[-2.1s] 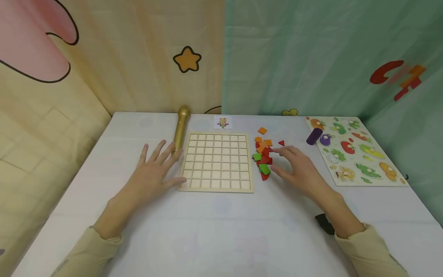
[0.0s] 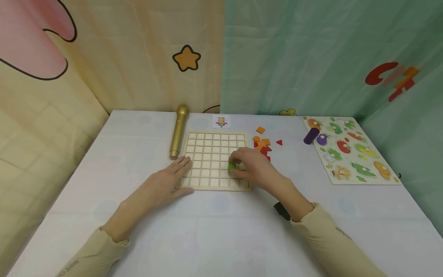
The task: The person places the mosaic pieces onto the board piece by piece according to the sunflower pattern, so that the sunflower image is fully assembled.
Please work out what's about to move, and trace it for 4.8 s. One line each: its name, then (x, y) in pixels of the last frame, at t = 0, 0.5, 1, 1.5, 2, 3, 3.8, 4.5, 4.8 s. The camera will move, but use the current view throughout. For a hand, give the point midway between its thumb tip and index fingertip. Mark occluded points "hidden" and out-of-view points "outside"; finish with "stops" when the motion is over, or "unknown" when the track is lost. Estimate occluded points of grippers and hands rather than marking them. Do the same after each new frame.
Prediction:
green square tile: (233, 166) (219, 163) stops
green square tile: (255, 156) (255, 156) (255, 156) (255, 156) (254, 156) (252, 156) (219, 171) (216, 172) (215, 173)
right hand: (228, 170) (214, 166) (213, 166) (214, 163) (242, 153) (249, 158) (216, 174) (214, 174) (221, 169)

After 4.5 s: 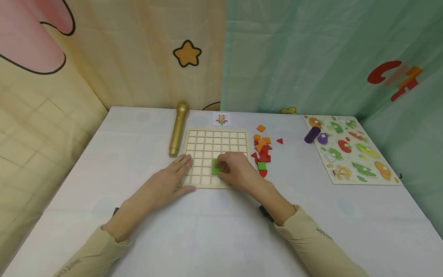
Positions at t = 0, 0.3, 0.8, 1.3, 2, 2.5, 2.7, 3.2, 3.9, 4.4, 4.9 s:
green square tile: (262, 165) (262, 165) (262, 165) (261, 167) (245, 164) (225, 174) (219, 177) (215, 179) stops
right hand: (214, 173) (221, 167) (252, 162) (259, 169) (242, 168) (222, 177) (215, 180) (212, 182) (252, 147) (256, 147) (251, 146)

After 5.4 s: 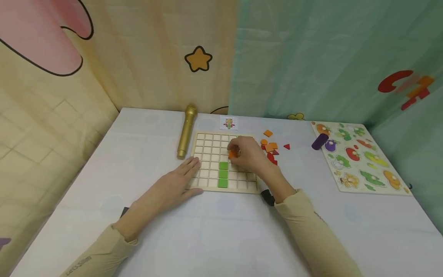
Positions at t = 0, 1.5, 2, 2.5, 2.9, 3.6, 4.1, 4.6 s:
orange round tile: hidden hidden (264, 141) (260, 144) (260, 146) (243, 146) (227, 147) (225, 150)
right hand: (228, 155) (248, 143) (263, 138) (261, 143) (257, 145) (240, 146) (223, 148) (223, 150)

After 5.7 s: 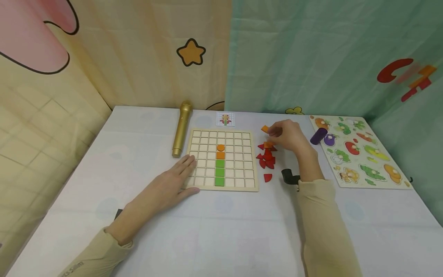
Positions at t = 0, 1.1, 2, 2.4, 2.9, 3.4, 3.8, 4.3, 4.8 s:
orange square tile: (268, 144) (260, 139) (223, 140) stops
orange square tile: (265, 129) (265, 129) (265, 129) (265, 129) (265, 129) (265, 130) (264, 131) (264, 132) (246, 129)
right hand: (266, 137) (260, 139) (222, 141) (221, 141) (222, 139) (243, 127) (261, 125) (260, 132) (242, 129)

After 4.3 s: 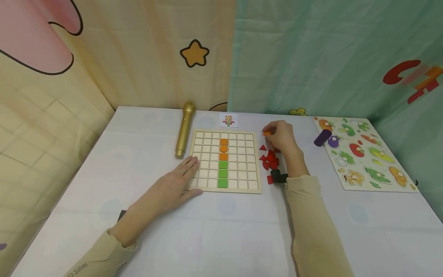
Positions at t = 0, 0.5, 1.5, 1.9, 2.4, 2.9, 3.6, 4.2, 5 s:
orange square tile: (267, 133) (249, 131) (216, 149) stops
orange square tile: (275, 143) (275, 143) (275, 143) (275, 143) (275, 143) (275, 143) (275, 142) (274, 143) (244, 147)
right hand: (263, 133) (245, 130) (212, 149) (212, 149) (213, 149) (229, 139) (271, 140) (271, 142) (238, 147)

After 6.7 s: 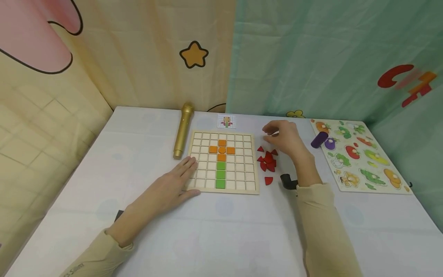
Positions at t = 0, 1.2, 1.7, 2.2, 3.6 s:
red triangle tile: hidden (274, 140) (247, 140) (231, 143) (230, 144)
right hand: (264, 134) (271, 140) (243, 141) (228, 143) (255, 138)

